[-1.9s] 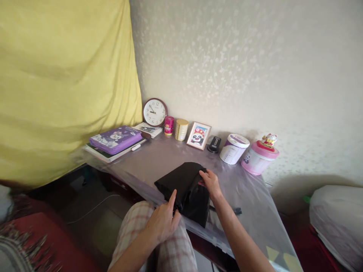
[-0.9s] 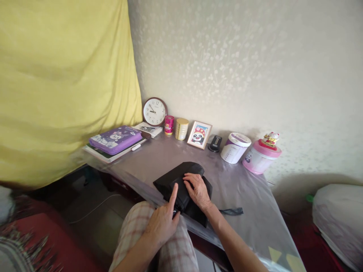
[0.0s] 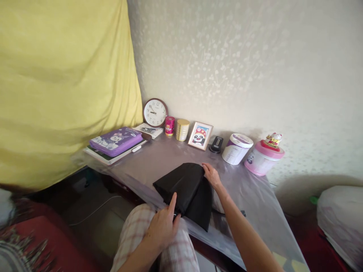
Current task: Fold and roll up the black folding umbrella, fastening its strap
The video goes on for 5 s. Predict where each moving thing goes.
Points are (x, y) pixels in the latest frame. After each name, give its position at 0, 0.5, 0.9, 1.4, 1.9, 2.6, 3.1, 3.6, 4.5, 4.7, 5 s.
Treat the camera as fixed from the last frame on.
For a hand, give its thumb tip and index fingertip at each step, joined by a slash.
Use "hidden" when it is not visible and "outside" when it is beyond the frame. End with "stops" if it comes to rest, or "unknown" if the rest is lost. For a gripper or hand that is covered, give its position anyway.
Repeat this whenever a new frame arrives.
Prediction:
right hand: (204, 166)/(201, 165) (205, 190)/(200, 186) (196, 220)/(189, 220) (214, 190)/(214, 189) (209, 187)/(210, 191) (199, 172)/(202, 168) (190, 186)/(188, 180) (192, 190)/(188, 184) (207, 176)/(202, 170) (209, 178)/(203, 173) (213, 180)/(209, 177)

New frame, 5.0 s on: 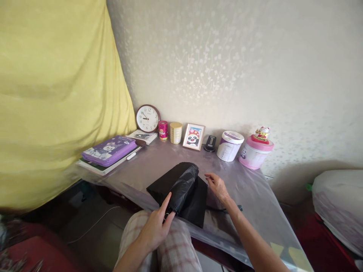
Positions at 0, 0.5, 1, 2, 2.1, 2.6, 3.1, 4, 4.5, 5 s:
right hand: (208, 178)/(204, 176) (214, 181)/(212, 181) (214, 183)/(214, 182) (208, 184)/(208, 188) (207, 184)/(208, 189) (202, 177)/(204, 180) (192, 172)/(195, 173) (180, 189)/(179, 182) (187, 178)/(183, 173) (189, 182)/(184, 177)

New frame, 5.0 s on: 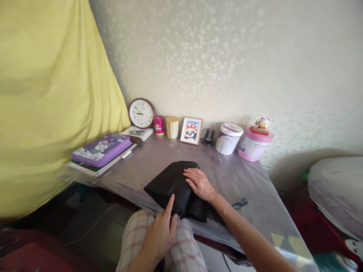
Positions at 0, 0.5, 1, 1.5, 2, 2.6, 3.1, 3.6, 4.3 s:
left hand: (174, 215)/(172, 196) (174, 214)/(172, 196) (174, 214)/(172, 196) (171, 207)/(167, 192) (172, 207)/(167, 194) (173, 207)/(169, 193) (172, 207)/(170, 192) (173, 209)/(170, 194) (172, 210)/(167, 190)
right hand: (189, 178)/(184, 174) (214, 178)/(210, 177) (208, 179)/(207, 180) (206, 181)/(205, 181) (198, 197)/(193, 193) (211, 187)/(210, 184) (206, 181)/(205, 184) (196, 171)/(196, 170) (183, 178)/(182, 173)

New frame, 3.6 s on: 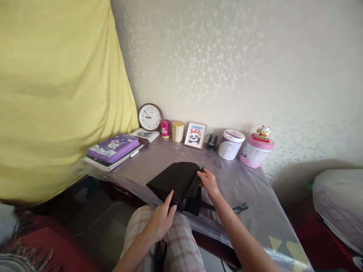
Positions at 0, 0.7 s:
right hand: (198, 172)/(198, 171) (186, 177)/(185, 173)

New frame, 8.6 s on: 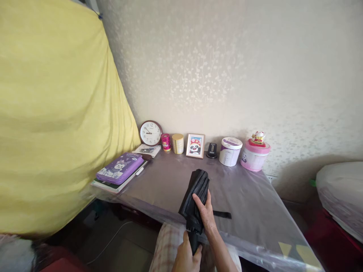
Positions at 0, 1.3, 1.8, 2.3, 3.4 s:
black folding umbrella: (195, 204) (202, 207) (202, 209) (203, 206) (199, 214)
right hand: (196, 195)/(205, 187) (205, 193)/(202, 192) (207, 193)/(203, 193) (204, 194)/(207, 190) (201, 193)/(200, 193)

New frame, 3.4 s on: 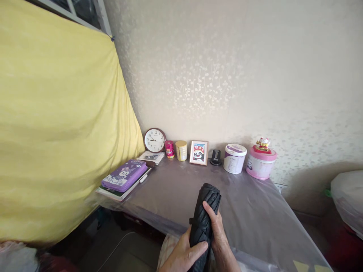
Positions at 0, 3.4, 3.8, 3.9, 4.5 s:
black folding umbrella: (204, 225) (194, 229) (191, 228) (190, 227) (187, 228)
left hand: (209, 243)/(208, 229) (198, 237)/(200, 242) (197, 239)/(195, 229) (196, 237)/(194, 228) (191, 232)/(194, 233)
right hand: (205, 203)/(204, 202) (195, 228)/(194, 233) (199, 231)/(202, 238) (200, 232)/(203, 239) (208, 239)/(202, 223)

